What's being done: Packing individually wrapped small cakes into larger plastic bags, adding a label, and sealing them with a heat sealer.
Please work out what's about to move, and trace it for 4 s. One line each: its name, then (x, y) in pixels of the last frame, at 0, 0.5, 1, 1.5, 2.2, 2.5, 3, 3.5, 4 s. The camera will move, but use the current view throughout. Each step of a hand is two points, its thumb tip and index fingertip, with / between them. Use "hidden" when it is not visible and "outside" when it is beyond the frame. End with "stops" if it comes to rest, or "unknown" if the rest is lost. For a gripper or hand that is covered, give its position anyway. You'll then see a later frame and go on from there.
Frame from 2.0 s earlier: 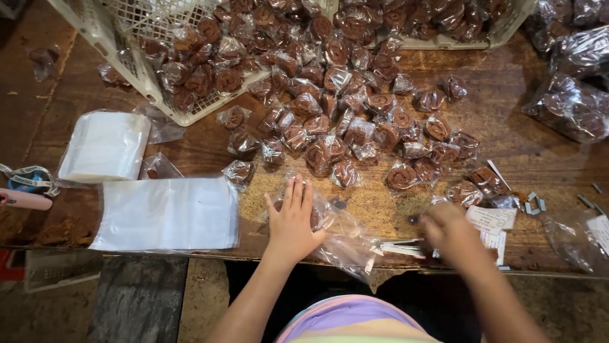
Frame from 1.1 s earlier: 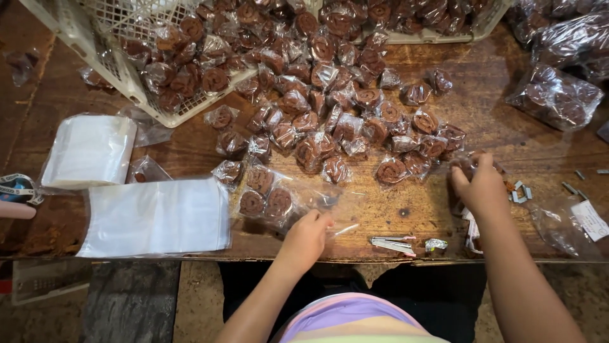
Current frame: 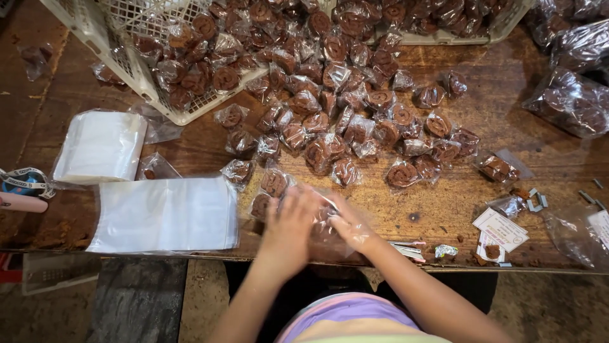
clear plastic bag of cakes: (300, 212) (308, 211) (310, 212) (307, 211) (305, 209) (308, 207) (304, 205) (306, 201) (317, 200)
wrapped chocolate roll cake: (344, 172) (344, 172) (344, 172) (362, 158) (380, 202) (387, 250) hidden hidden hidden
left hand: (295, 239)/(318, 198) (302, 220)/(295, 182) (316, 221)/(291, 176) (317, 219)/(292, 178) (377, 260)/(374, 247) (341, 239)/(351, 211) (354, 234)/(355, 198) (371, 201)/(367, 197) (335, 237)/(337, 187)
right hand: (324, 217)/(316, 198) (323, 229)/(343, 226) (377, 199)/(372, 190) (356, 180)/(359, 168) (380, 217)/(375, 186) (387, 242)/(361, 236) (349, 217)/(347, 188) (347, 215)/(350, 197) (373, 185)/(349, 185)

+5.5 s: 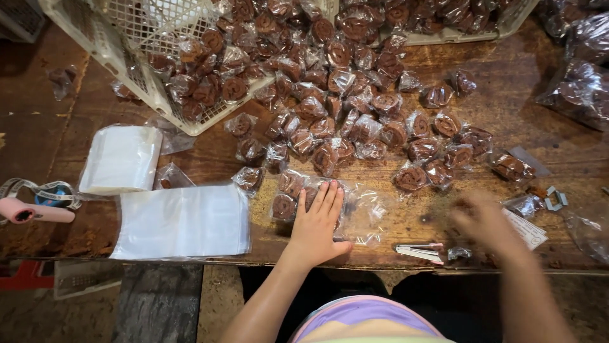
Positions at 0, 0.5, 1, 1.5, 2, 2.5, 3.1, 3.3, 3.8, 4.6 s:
clear plastic bag of cakes: (325, 206) (325, 207) (323, 206) (320, 206) (322, 207) (319, 206) (319, 204) (319, 204) (364, 274) (371, 230)
white printed paper label: (526, 229) (500, 208) (499, 209) (376, 214) (352, 214) (335, 202) (316, 205) (314, 200) hidden hidden
left hand: (353, 246)/(341, 190) (352, 245)/(339, 190) (352, 245)/(338, 190) (370, 222)/(362, 193) (333, 240)/(333, 190) (316, 242)/(317, 195) (338, 228)/(348, 208) (337, 224)/(342, 205) (348, 245)/(358, 253) (366, 238)/(365, 234)
right hand: (452, 213)/(452, 211) (517, 219)/(523, 213) (510, 217)/(498, 211) (378, 215)/(371, 206) (364, 212)/(363, 210) (349, 201)/(350, 196) (380, 247)/(361, 232) (373, 232)/(370, 231) (362, 268)/(358, 230) (366, 241)/(355, 238)

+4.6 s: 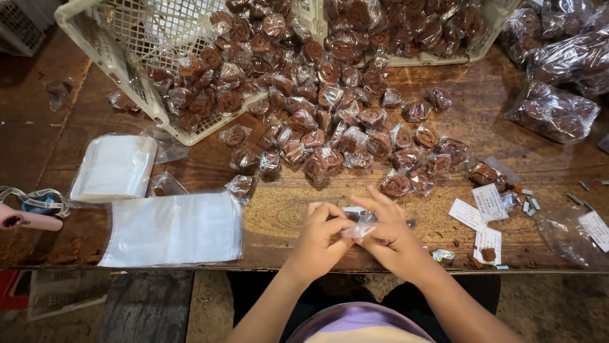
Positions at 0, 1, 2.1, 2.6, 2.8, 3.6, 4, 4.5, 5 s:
clear plastic bag of cakes: (360, 227) (358, 223) (361, 216) (341, 219) (329, 213) hidden hidden hidden hidden
clear plastic packing bag: hidden hidden hidden hidden hidden hidden (196, 223) (197, 224) (277, 213)
small metal and pink stapler: hidden (398, 252) (376, 237) (413, 193) (389, 216) (388, 229) stops
wrapped chocolate roll cake: (453, 152) (453, 152) (453, 152) (453, 152) (453, 152) (453, 152) (445, 161) (435, 173) (404, 195)
wrapped chocolate roll cake: (395, 185) (395, 185) (395, 185) (395, 185) (395, 185) (395, 185) (377, 191) (365, 197) (365, 197)
wrapped chocolate roll cake: (421, 181) (421, 181) (421, 181) (421, 181) (421, 181) (421, 181) (401, 190) (397, 209) (397, 209)
wrapped chocolate roll cake: (405, 159) (405, 159) (405, 159) (405, 159) (405, 159) (405, 159) (387, 164) (377, 171) (377, 171)
left hand: (356, 236)/(354, 232) (349, 243)/(355, 214) (352, 238)/(351, 233) (353, 236)/(318, 207) (333, 215)/(319, 214) (223, 231)/(217, 233) (232, 227)/(235, 230) (229, 231)/(234, 226) (317, 232)/(322, 215)
right hand: (355, 236)/(345, 234) (391, 266)/(398, 245) (381, 238)/(366, 236) (397, 192)/(394, 190) (381, 223)/(391, 216) unknown

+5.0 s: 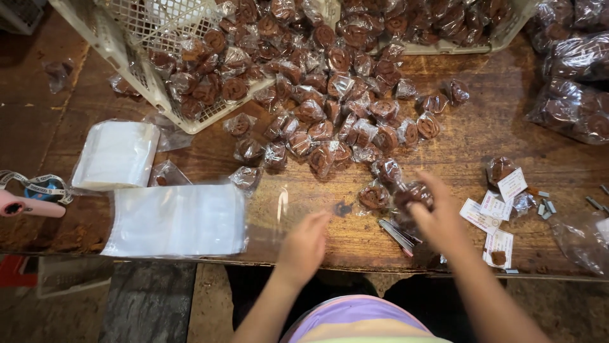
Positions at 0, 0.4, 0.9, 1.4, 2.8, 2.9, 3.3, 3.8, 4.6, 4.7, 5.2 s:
clear plastic packing bag: (281, 212) (303, 224) (299, 213) (300, 217) (304, 223) (302, 225) (299, 225) (296, 223) (304, 230) (304, 228) (318, 223)
wrapped chocolate roll cake: (414, 197) (372, 259) hidden hidden hidden hidden hidden hidden hidden hidden hidden
wrapped chocolate roll cake: (406, 213) (406, 213) (406, 213) (391, 213) hidden hidden hidden hidden hidden hidden hidden
wrapped chocolate roll cake: (386, 171) (386, 171) (386, 171) (386, 171) (386, 171) (384, 166) (378, 154) (390, 171) (367, 251) (357, 247) hidden
left hand: (322, 233)/(328, 216) (344, 259)/(350, 216) (349, 254)/(355, 216) (354, 256)/(352, 228) (356, 243)/(357, 214) (355, 237)/(357, 228) (349, 235)/(352, 208) (343, 225)/(352, 202) (343, 251)/(347, 230) (335, 249)/(344, 225) (347, 266)/(367, 230)
right hand: (410, 211)/(410, 182) (373, 248)/(353, 238) (356, 235)/(348, 235) (387, 225)/(389, 212) (363, 218)/(354, 213) (382, 187)/(381, 184) (374, 169)/(382, 157) (385, 189)/(391, 172) (366, 250)/(352, 246) (353, 238)/(348, 237) (353, 250)/(357, 219)

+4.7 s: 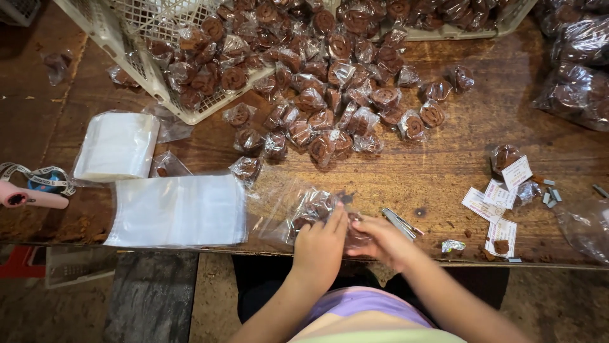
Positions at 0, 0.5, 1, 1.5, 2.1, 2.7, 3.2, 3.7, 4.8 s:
clear plastic packing bag: (304, 215) (319, 211) (339, 223) (345, 228) (339, 221) (320, 199) (311, 194) (310, 196) (320, 207)
wrapped chocolate roll cake: (367, 143) (367, 143) (367, 143) (367, 143) (367, 143) (362, 122) (355, 144) (401, 204) hidden
left hand: (335, 236)/(345, 213) (347, 253)/(368, 217) (363, 256)/(390, 243) (344, 217)/(343, 190) (344, 217)/(344, 188) (322, 209)/(319, 170) (364, 231)/(352, 220) (340, 232)/(351, 198) (321, 218)/(310, 170)
right hand: (355, 226)/(349, 224) (354, 237)/(358, 207) (333, 214)/(341, 199) (336, 241)/(345, 216) (346, 243)/(341, 230) (352, 125)/(361, 108) (352, 155)/(348, 131) (398, 204)/(376, 198) (335, 228)/(343, 226)

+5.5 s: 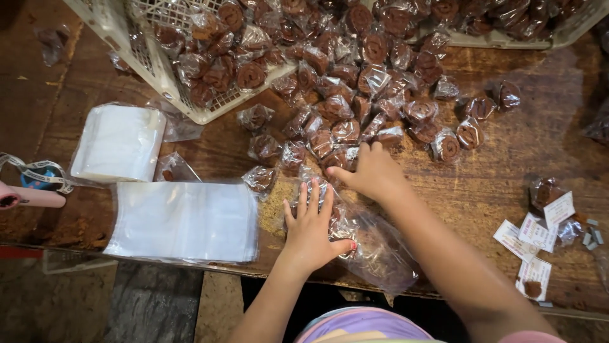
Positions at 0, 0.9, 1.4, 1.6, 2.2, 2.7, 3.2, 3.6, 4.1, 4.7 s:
clear plastic packing bag: (347, 231) (332, 226) (330, 224) (327, 219) (331, 219) (340, 221) (340, 222) (341, 226) (341, 226) (337, 223)
white printed paper label: (515, 240) (515, 240) (515, 240) (515, 240) (515, 240) (515, 240) (515, 240) (509, 239) (500, 233) (391, 232)
wrapped chocolate roll cake: (337, 164) (417, 192) (388, 247) hidden hidden hidden hidden hidden hidden hidden
left hand: (354, 246)/(329, 188) (404, 295)/(412, 292) (374, 261)/(388, 225) (381, 264)/(393, 230) (371, 262)/(389, 217) (365, 260)/(365, 211) (355, 254)/(366, 213) (375, 253)/(363, 208) (379, 267)/(367, 209) (406, 264)/(393, 224)
right hand: (327, 173)/(363, 155) (418, 203)/(414, 178) (387, 233)/(383, 222) (375, 239)/(379, 211) (375, 221)/(378, 220) (366, 243)/(365, 232) (367, 264)/(349, 262) (520, 248)/(526, 263) (524, 249)/(520, 238) (392, 236)/(388, 229)

